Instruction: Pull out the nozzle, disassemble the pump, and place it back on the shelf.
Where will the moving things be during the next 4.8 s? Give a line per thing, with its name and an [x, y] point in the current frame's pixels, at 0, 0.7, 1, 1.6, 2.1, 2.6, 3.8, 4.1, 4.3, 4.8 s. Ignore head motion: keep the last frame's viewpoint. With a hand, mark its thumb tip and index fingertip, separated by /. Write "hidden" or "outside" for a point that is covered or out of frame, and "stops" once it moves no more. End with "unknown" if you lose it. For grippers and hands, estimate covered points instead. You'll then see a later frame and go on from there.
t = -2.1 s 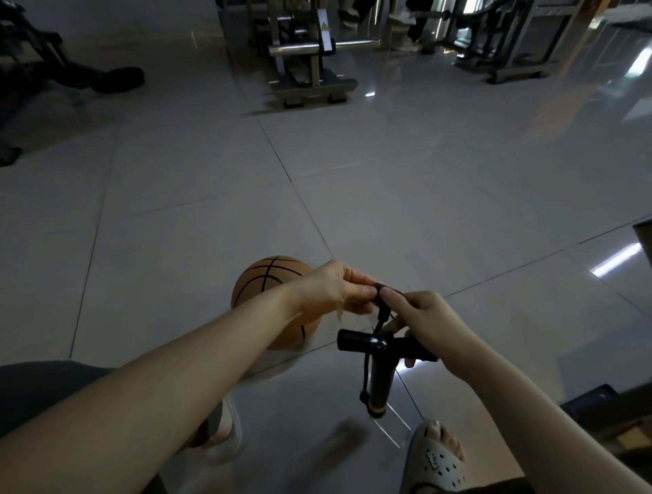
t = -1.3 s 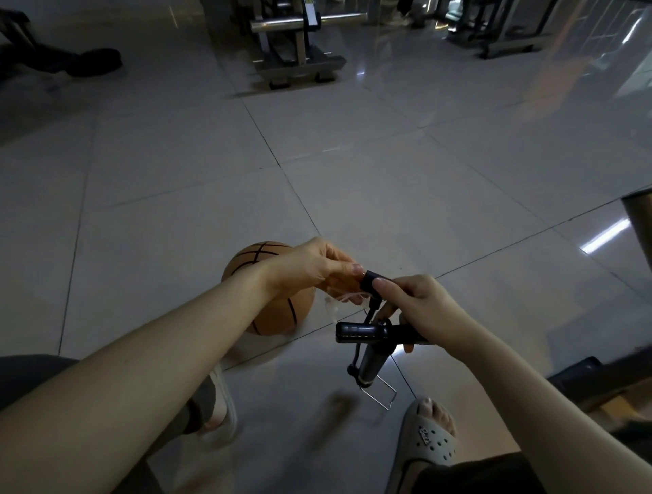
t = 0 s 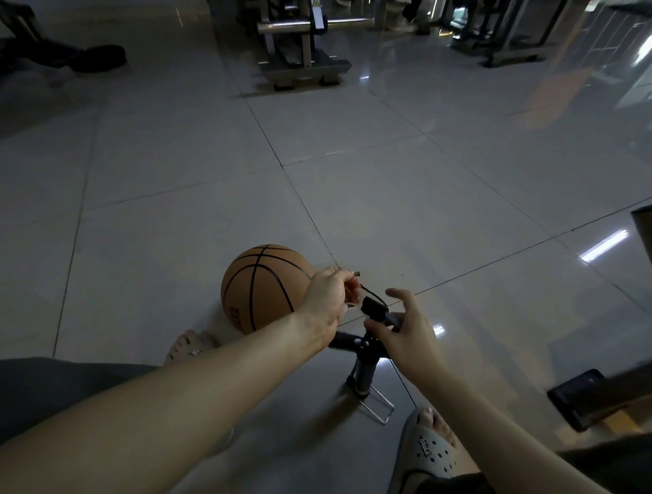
black hand air pump: [367, 362] [375, 405] [334, 433] [320, 416] stops
small clear bag of white nozzles: hidden [361, 309] [352, 303] [368, 308] [368, 313] [371, 312] [371, 316] [370, 317] [371, 317] [368, 323]
metal inflation needle: [356, 275] [363, 286] [349, 283] [342, 295] [350, 302] [354, 308] hidden hidden hidden hidden
left hand: [348, 277]/[355, 281] [354, 284]/[359, 288] [341, 281]/[342, 286] [339, 291]/[335, 292] [348, 296]/[351, 302] [352, 309]/[349, 313] [352, 314]/[356, 327] [353, 316]/[355, 329] [353, 315]/[356, 329] [355, 319]/[352, 333]
right hand: [366, 322]/[380, 301] [378, 323]/[370, 317] [363, 309]/[369, 321] [364, 307]/[353, 314] [357, 312]/[348, 317] [365, 314]/[356, 318] [366, 318]/[358, 318] [364, 318]/[356, 321] [364, 318]/[357, 320] [375, 327]/[358, 325]

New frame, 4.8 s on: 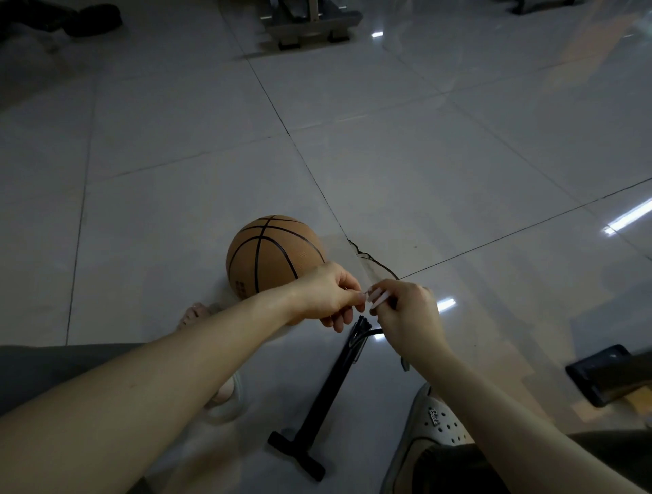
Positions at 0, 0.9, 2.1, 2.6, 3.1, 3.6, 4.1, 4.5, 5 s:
small clear bag of white nozzles: [378, 297] [378, 298] [391, 292] [395, 291] [392, 291] [391, 291] [391, 295] [387, 299] [388, 301]
left hand: [364, 294]/[361, 308] [360, 288]/[347, 305] [364, 285]/[373, 294] [366, 288]/[376, 295] [366, 286]/[376, 294] [367, 288]/[375, 299] [372, 290]/[371, 305] [370, 296]/[370, 312] [368, 300]/[371, 313]
right hand: [386, 302]/[368, 300] [389, 306]/[369, 303] [382, 292]/[374, 298] [382, 295]/[378, 299] [381, 295]/[379, 301] [380, 295]/[377, 302] [383, 304]/[379, 307] [381, 306]/[383, 311] [381, 309]/[383, 312]

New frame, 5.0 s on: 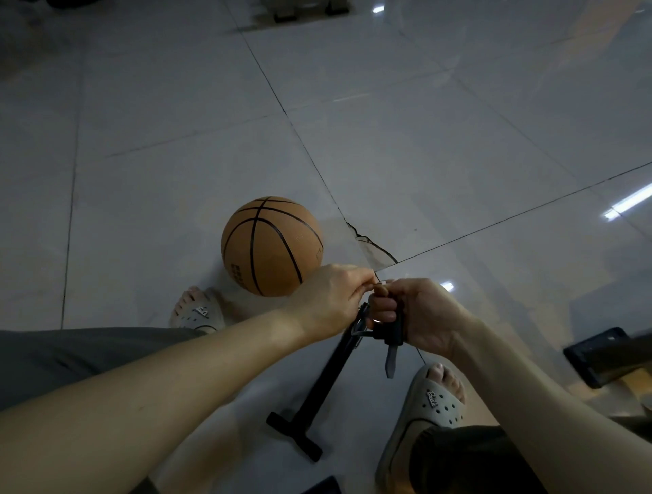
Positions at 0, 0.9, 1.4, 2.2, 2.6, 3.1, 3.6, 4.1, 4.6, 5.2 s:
black hand air pump: [327, 375] [335, 380] [336, 381] [336, 381] [334, 381] [331, 380] [339, 365] [348, 299] [365, 305] [385, 329]
small clear bag of white nozzles: [387, 283] [388, 278] [385, 275] [389, 273] [385, 276] [397, 276] [407, 278] [413, 260] [401, 247] [396, 260]
left hand: [366, 282]/[369, 296] [368, 280]/[373, 286] [366, 277]/[361, 291] [365, 284]/[367, 292] [358, 280]/[363, 293] [334, 354]/[326, 350] [337, 394]/[323, 386] [347, 258]/[351, 292] [355, 275]/[347, 275] [377, 340]/[377, 312]
right hand: [379, 291]/[382, 295] [375, 292]/[375, 295] [373, 279]/[368, 292] [376, 282]/[375, 290] [371, 282]/[369, 295] [390, 280]/[383, 287] [401, 292]/[398, 304] [385, 302]/[394, 294] [384, 292]/[381, 291] [389, 315]/[397, 313]

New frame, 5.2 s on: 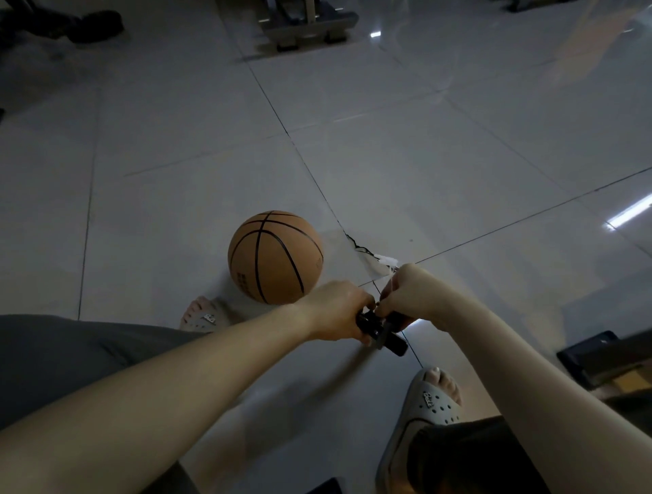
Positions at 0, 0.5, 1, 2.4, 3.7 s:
black hand air pump: [379, 328] [389, 326] [393, 330] [417, 286] outside
small clear bag of white nozzles: [387, 264] [375, 274] [368, 277] [419, 226] outside
left hand: [371, 339]/[372, 314] [388, 333]/[392, 302] [392, 335]/[386, 319] [435, 279]/[422, 275] outside
right hand: [381, 314]/[389, 312] [397, 308]/[397, 313] [389, 308]/[393, 299] [428, 259]/[446, 226] outside

